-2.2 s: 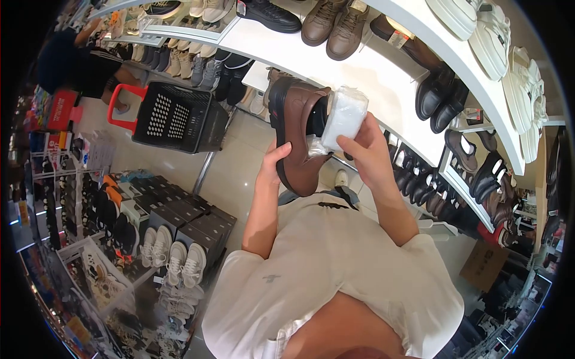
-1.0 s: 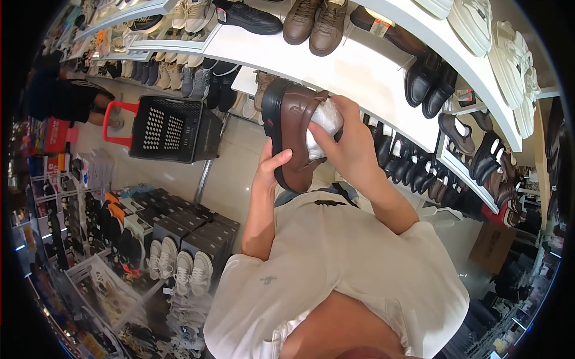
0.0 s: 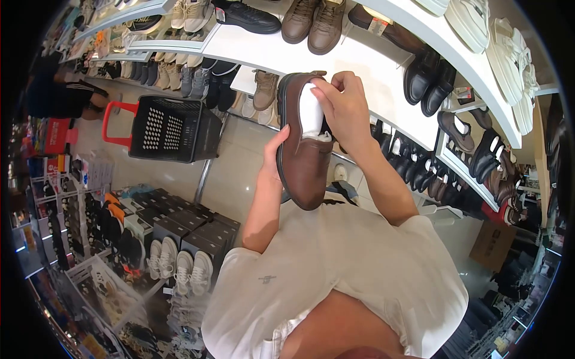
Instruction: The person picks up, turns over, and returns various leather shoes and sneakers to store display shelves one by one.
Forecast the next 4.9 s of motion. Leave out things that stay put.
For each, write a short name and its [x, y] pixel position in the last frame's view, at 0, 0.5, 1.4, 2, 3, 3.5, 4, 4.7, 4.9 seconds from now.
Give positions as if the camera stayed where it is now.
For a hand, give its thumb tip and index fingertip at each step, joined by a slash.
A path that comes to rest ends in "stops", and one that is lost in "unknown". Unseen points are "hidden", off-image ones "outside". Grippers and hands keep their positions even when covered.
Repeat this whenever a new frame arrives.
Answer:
brown leather loafer: [304, 142] [284, 115] [287, 119] [288, 120] [381, 99] [380, 72] [382, 66] stops
white shoe stuffing: [311, 112] [254, 86] [253, 96] [259, 98] [367, 76] hidden hidden hidden hidden
brown lace-up sneaker: [326, 26] [326, 26] [326, 26] [326, 26] [326, 26] [326, 26] [326, 26] [312, 26] [303, 32]
left hand: [284, 128]/[312, 122] [252, 109]/[274, 97] [262, 116]/[291, 105] [271, 114]/[290, 109] [322, 122]/[311, 121] [299, 138]/[297, 140] [290, 125]/[287, 127] [218, 97]/[223, 99] [234, 88]/[242, 91]
right hand: [318, 97]/[318, 85] [330, 125]/[307, 131] [302, 169]/[316, 130] [309, 165]/[321, 131] [400, 125]/[394, 124] [402, 88]/[394, 90] [397, 89]/[391, 98] [319, 32]/[330, 41] [315, 55]/[325, 60]

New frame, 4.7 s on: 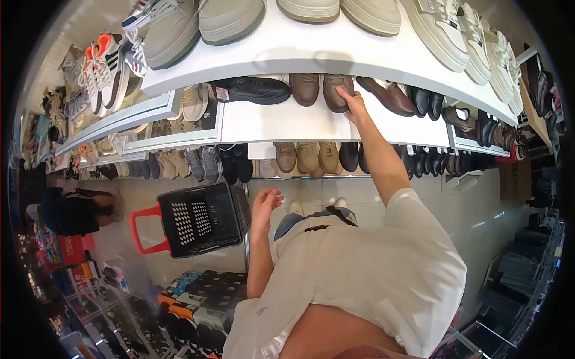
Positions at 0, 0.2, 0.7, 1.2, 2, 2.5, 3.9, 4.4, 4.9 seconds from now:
brown lace-up sneaker: [338, 91] [344, 106] [405, 197] [439, 255] [460, 207] [478, 182] [518, 195] [510, 171] [512, 171]
left hand: [275, 189]/[276, 187] [291, 177]/[293, 175] [339, 165]/[359, 142] [395, 209]/[404, 218] [455, 190]/[453, 217] [468, 174]/[468, 200] [506, 200]/[508, 185] [513, 160]/[511, 168] [514, 162]/[515, 170]
right hand: [337, 89]/[344, 91] [350, 119]/[353, 116] [424, 214]/[413, 199] [470, 254]/[469, 243] [475, 189]/[465, 196] [497, 195]/[491, 180] [525, 188]/[526, 181] [520, 169]/[514, 172] [518, 162]/[512, 162]

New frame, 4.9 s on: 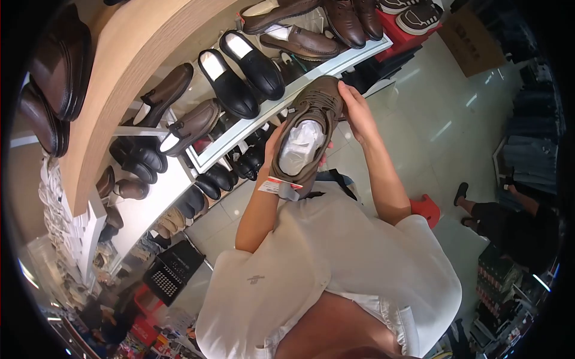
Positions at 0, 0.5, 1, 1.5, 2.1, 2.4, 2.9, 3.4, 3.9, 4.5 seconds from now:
brown lace-up sneaker: [307, 136] [253, 148] [196, 238] [200, 294] [163, 294] [143, 278] [129, 255] [120, 229] [114, 221] [114, 221]
left hand: [287, 122]/[318, 124] [251, 162]/[252, 146] [205, 255]/[198, 236] [205, 285]/[193, 284] [165, 313]/[156, 294] [148, 298]/[142, 281] [129, 272]/[125, 261] [132, 263]/[135, 257] [134, 265]/[137, 260] [131, 259]/[134, 254]
right hand: [341, 83]/[333, 90] [304, 121]/[279, 125] [220, 239]/[205, 218] [197, 297]/[171, 281] [156, 288]/[142, 295] [142, 282]/[128, 274] [124, 262]/[127, 250] [109, 229]/[106, 218] [106, 218]/[106, 211] [100, 262]/[100, 258]

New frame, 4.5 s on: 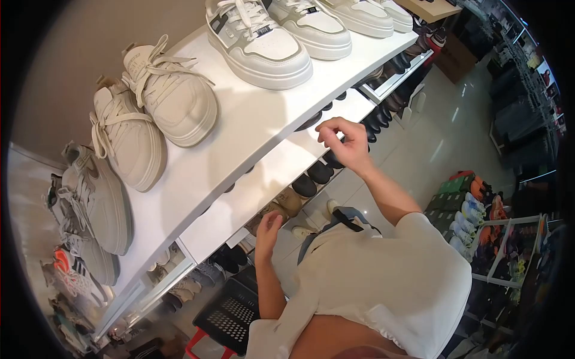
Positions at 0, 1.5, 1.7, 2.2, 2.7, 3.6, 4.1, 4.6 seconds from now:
white and beige sneaker: [393, 13] [450, 48] [444, 83] [437, 137] [440, 136] [456, 127] [455, 60] outside
left hand: [279, 216]/[278, 212] [414, 159]/[399, 143] [448, 133]/[427, 104] [425, 168]/[414, 132] [436, 162]/[416, 124] [461, 114]/[469, 119] [463, 70]/[441, 56] [393, 26]/[375, 1]
right hand: [321, 130]/[319, 126] [456, 78]/[467, 65] [456, 140]/[471, 118] [488, 154]/[469, 121] [464, 137]/[455, 110] [464, 89]/[451, 91] [474, 104]/[465, 74] [396, 8]/outside

